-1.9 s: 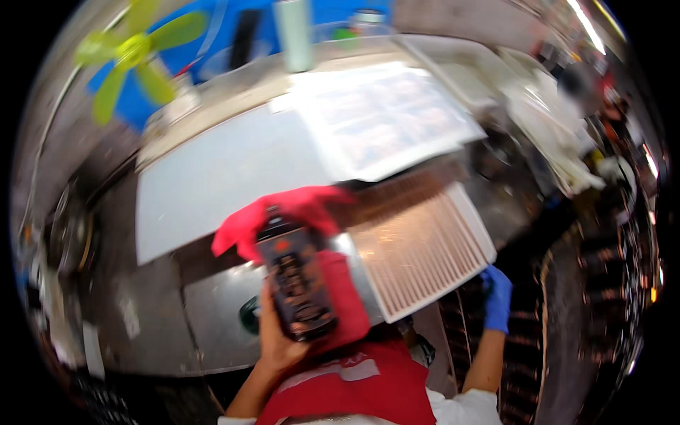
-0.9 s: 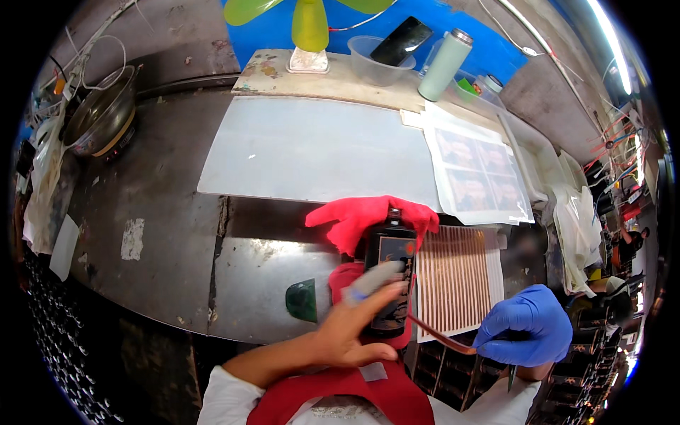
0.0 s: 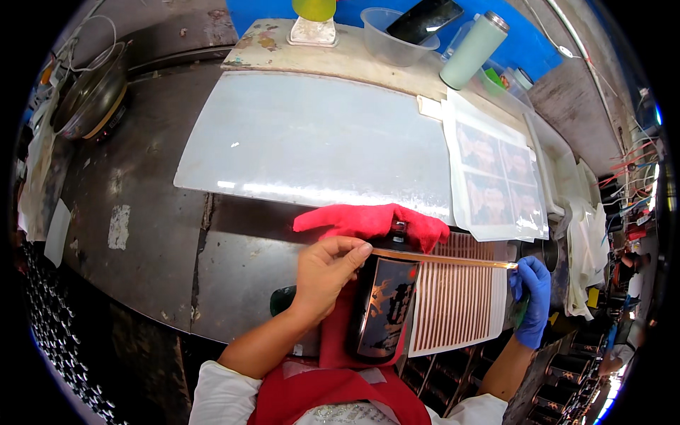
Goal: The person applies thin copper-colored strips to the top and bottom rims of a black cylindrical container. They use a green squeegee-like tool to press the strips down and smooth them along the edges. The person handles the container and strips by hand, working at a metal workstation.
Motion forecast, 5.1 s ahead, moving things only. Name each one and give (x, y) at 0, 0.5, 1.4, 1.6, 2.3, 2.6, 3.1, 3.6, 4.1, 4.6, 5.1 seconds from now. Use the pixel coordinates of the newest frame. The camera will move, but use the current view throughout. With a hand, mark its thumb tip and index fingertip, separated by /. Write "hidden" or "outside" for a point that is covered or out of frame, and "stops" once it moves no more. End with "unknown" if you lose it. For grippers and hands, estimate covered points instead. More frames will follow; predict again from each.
black decorated bottle: (384, 297) (384, 297) (385, 286) (370, 283) (369, 288) (369, 292) (367, 293) (371, 294) (383, 296) (384, 296) (390, 297)
thin copper strip: (444, 259) (444, 264) (418, 253) (412, 253) (389, 250) (390, 252) (388, 253) (386, 253) (395, 253) (394, 254) (404, 255)
green squeegee: (520, 312) (517, 314) (490, 290) (480, 293) (469, 301) (433, 304) (428, 306) (430, 301) (431, 305) (434, 308) (456, 281)
left hand: (367, 248)/(365, 246) (366, 243)/(360, 244) (410, 355)/(411, 320) (383, 354)/(408, 323) (364, 349)/(390, 330) (362, 365)/(356, 325) (363, 359)/(385, 327) (374, 371)/(381, 321) (384, 241)/(355, 193) (389, 243)/(351, 190) (418, 321)/(377, 243)
right hand: (522, 263)/(518, 267) (520, 270)/(517, 274) (487, 255)/(484, 261) (477, 257)/(474, 261) (461, 259)/(458, 262) (423, 256)/(419, 259) (415, 257)/(412, 260) (420, 254)/(418, 257) (442, 276)/(426, 284) (442, 283)/(427, 284) (456, 275)/(466, 246)

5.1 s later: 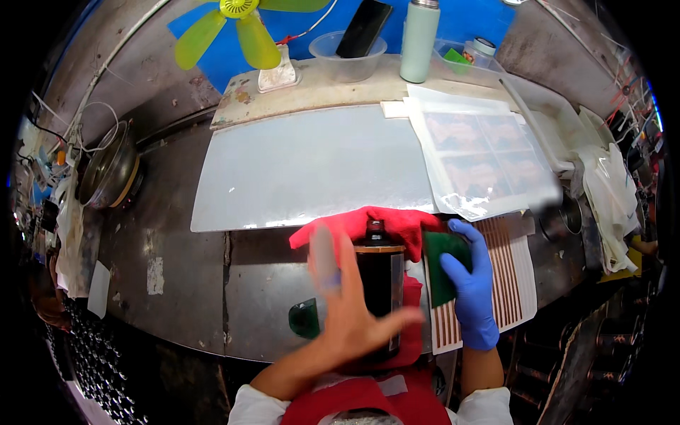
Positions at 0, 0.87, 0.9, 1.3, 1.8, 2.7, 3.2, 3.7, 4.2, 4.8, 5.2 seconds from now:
thin copper strip: hidden hidden hidden hidden hidden (517, 284) (494, 335) (433, 367) (438, 370) (432, 328) (436, 324)
green squeegee: (445, 266) (409, 264) (420, 265) (410, 262) (417, 266) (504, 343) (498, 365) (485, 404) (494, 381) (501, 358) (503, 348)
left hand: (413, 313)/(350, 244) (386, 355)/(379, 315) (381, 358)/(362, 309) (384, 355)/(373, 311) (372, 349)/(345, 302) (370, 348)/(349, 303) (477, 387)/(485, 371) (369, 407)/(369, 399) (402, 403)/(398, 402) (358, 358)/(352, 358) (368, 352)/(360, 355)
right hand: (441, 260)/(448, 229) (412, 253)/(420, 231) (419, 254)/(426, 234) (411, 253)/(420, 232) (418, 256)/(423, 240) (519, 319)/(515, 320) (492, 371)/(495, 368) (480, 368)/(482, 367) (463, 386)/(465, 381) (495, 322)/(494, 326) (496, 312)/(494, 317)

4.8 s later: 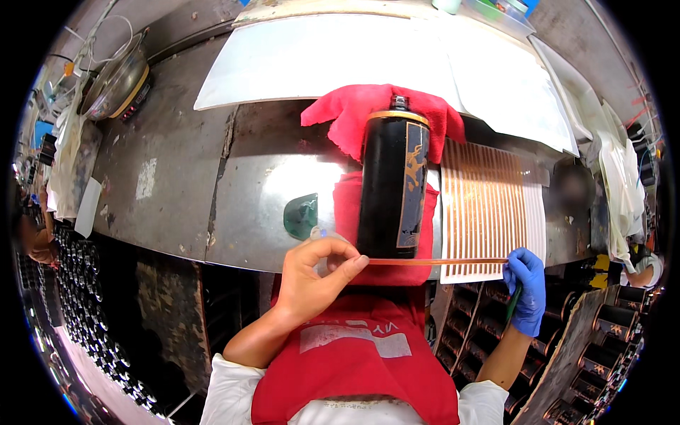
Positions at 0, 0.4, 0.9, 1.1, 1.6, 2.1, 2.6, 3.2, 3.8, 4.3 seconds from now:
thin copper strip: (437, 261) (440, 259) (437, 261) (437, 261) (423, 258) (389, 265) (365, 273) (367, 271) (375, 265) (371, 263)
green squeegee: (513, 303) (514, 294) (512, 290) (509, 287) (501, 285) (475, 292) (467, 301) (455, 299) (439, 301) (424, 305)
left hand: (362, 261)/(354, 261) (375, 255)/(364, 258) (375, 256)/(357, 240) (380, 259)/(360, 241) (370, 252)/(356, 226) (368, 270)/(340, 197) (382, 269)/(355, 186) (390, 266)/(383, 184) (397, 267)/(395, 189) (391, 262)/(365, 176)
right hand: (510, 257)/(508, 263) (510, 249)/(507, 256) (507, 248)/(507, 255) (504, 248)/(503, 255) (497, 245)/(496, 251) (467, 253)/(468, 253) (453, 264)/(456, 264) (439, 260)/(441, 260) (419, 258)/(418, 259) (407, 259)/(410, 260)

